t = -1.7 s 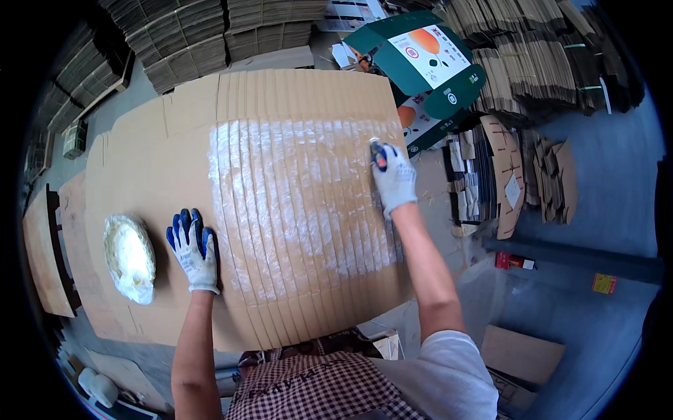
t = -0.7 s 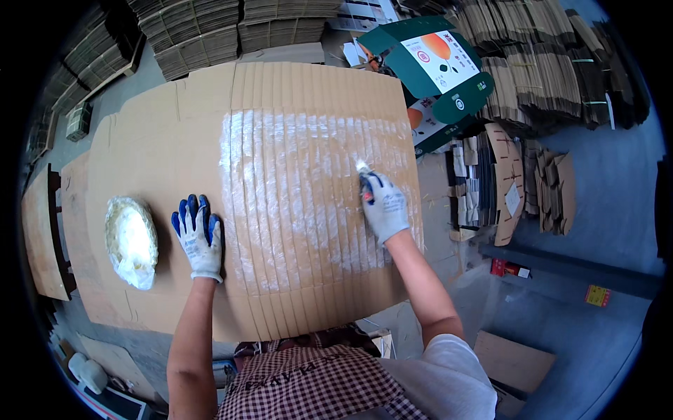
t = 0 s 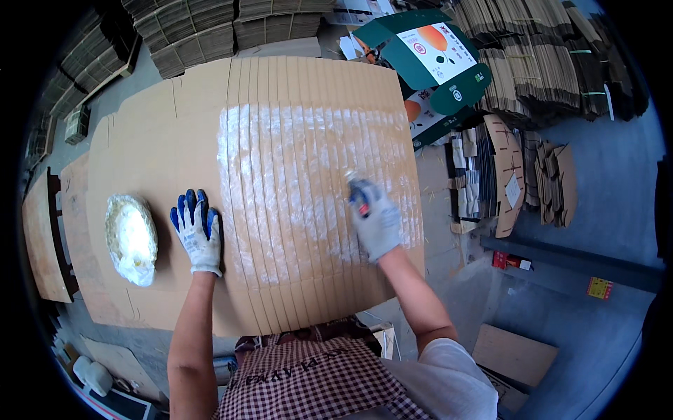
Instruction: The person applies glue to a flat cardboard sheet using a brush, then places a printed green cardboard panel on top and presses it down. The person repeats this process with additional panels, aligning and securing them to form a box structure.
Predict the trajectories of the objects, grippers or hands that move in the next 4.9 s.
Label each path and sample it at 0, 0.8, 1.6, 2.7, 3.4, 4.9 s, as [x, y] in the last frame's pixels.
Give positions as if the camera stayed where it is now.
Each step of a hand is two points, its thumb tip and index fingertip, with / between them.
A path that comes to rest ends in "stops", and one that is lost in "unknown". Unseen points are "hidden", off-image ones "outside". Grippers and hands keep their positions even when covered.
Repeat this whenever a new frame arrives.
glue brush with red-tipped handle: [356, 192] [343, 190] [364, 209] [333, 239] [380, 197] [422, 167]
right hand: [355, 203]/[356, 184] [344, 201]/[346, 179] [356, 215]/[364, 198] [324, 251]/[331, 231] [381, 215]/[382, 196] [418, 170]/[424, 161]

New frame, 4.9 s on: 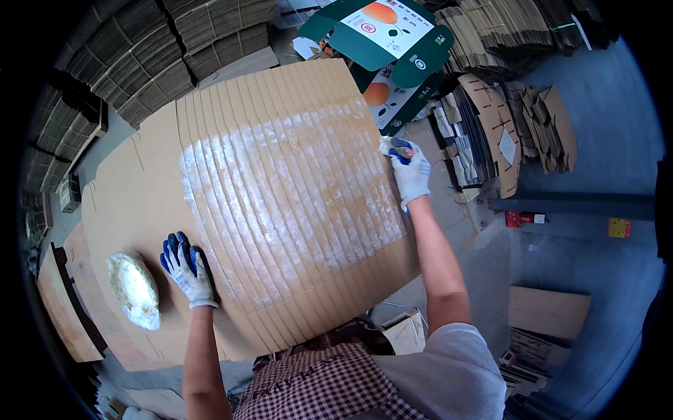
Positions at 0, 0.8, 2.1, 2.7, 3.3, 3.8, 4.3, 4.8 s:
glue brush with red-tipped handle: [397, 149] [399, 130] [386, 120] [367, 121] [297, 135] [296, 134] [281, 121] [358, 150]
right hand: [393, 153]/[398, 142] [399, 123]/[413, 125] [380, 123]/[388, 115] [358, 124]/[365, 113] [293, 142]/[304, 126] [290, 139]/[300, 125] [279, 125]/[286, 111] [360, 148]/[367, 142]

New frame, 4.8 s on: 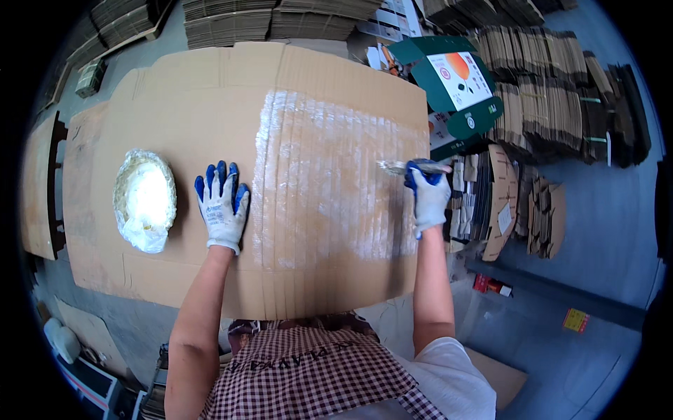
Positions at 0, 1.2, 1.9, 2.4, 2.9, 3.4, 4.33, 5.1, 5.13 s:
glue brush with red-tipped handle: [410, 168] [369, 258] [379, 250] [392, 237] [401, 246] [368, 250] [413, 227] [407, 211] [408, 211]
left hand: [241, 189]/[233, 166] [333, 299]/[344, 283] [329, 299]/[341, 282] stops
right hand: [414, 167]/[419, 165] [362, 268]/[364, 252] [384, 265]/[383, 250] [391, 251]/[391, 234] [397, 257]/[400, 242] [368, 264]/[368, 248] [408, 235]/[412, 222] [405, 219]/[408, 206] [402, 221]/[406, 207]

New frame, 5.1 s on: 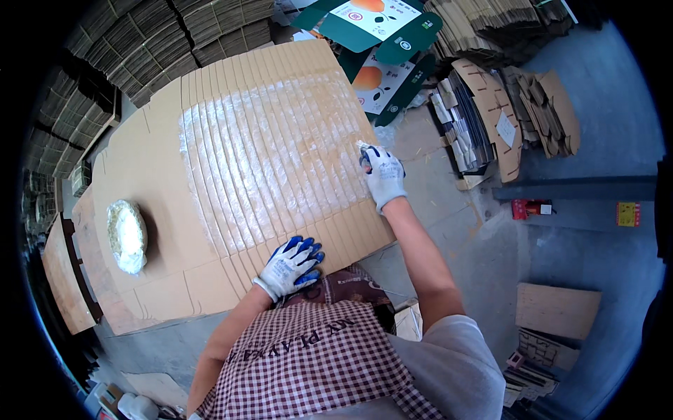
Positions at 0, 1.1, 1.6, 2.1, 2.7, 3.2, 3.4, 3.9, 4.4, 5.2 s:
glue brush with red-tipped handle: [364, 155] [392, 155] [404, 168] [394, 182] [376, 186] [382, 136] [387, 122] [375, 113] [372, 102] [363, 89]
right hand: [364, 168]/[359, 153] [387, 156]/[399, 146] [396, 170]/[408, 165] [390, 191]/[395, 179] [379, 193]/[380, 180] [381, 138]/[389, 131] [381, 122]/[392, 121] [372, 112]/[384, 108] [366, 102]/[380, 96] [357, 88]/[370, 85]

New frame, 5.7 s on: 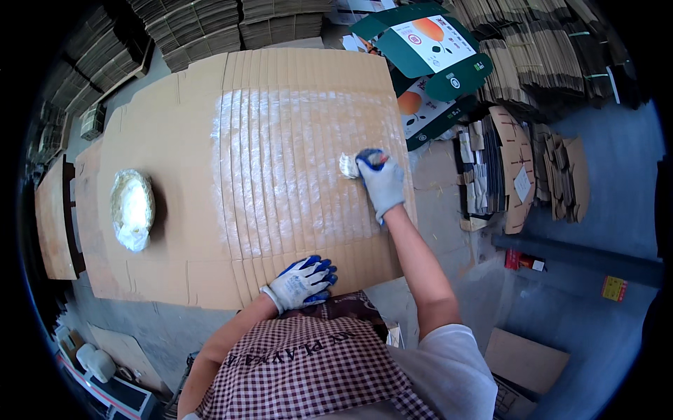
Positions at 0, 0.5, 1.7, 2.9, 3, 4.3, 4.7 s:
glue brush with red-tipped handle: [362, 163] [382, 174] [276, 208] [387, 328] [377, 329] [326, 273] [326, 273]
plastic-lined bowl of white glue: [133, 209] [133, 209] [133, 209] [313, 322] [321, 311] [330, 253] [330, 253]
left hand: [325, 297]/[334, 280] [331, 296]/[340, 277] [163, 253]/[163, 244] [271, 309]/[280, 300] [287, 302]/[292, 296] [283, 265]/[280, 267] [285, 321]/[279, 313]
right hand: [365, 157]/[375, 149] [371, 177]/[382, 169] [280, 213]/[275, 201] [394, 348]/[393, 334] [378, 347]/[379, 336] [294, 299]/[290, 293] [302, 316]/[295, 313]

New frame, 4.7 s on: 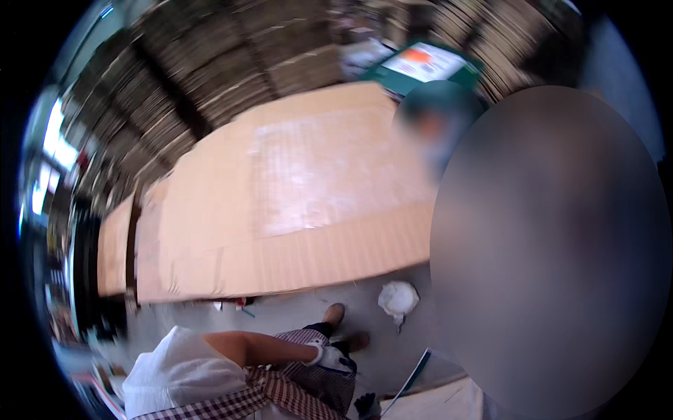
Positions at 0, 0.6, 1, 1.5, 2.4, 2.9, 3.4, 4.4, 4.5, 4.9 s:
green printed pear-box panel: hidden [67, 285] [67, 285] [67, 285] [69, 284] [70, 286] [75, 280] [108, 259] stops
left hand: [349, 366]/[345, 361] [251, 367]/[257, 373] [253, 399]/[260, 399] [230, 390]/[237, 392] [98, 298]/[88, 299] [96, 303]/[94, 297] [107, 275]/[107, 272] [148, 289]/[144, 280] stops
right hand: [375, 370]/[369, 368] [325, 287]/[321, 292] [210, 264]/[218, 250] [231, 225]/[238, 214] [153, 245]/[160, 235] [140, 258]/[144, 251] [146, 261]/[150, 255] [211, 299]/[222, 296] [225, 293]/[238, 291] [228, 274]/[239, 275]

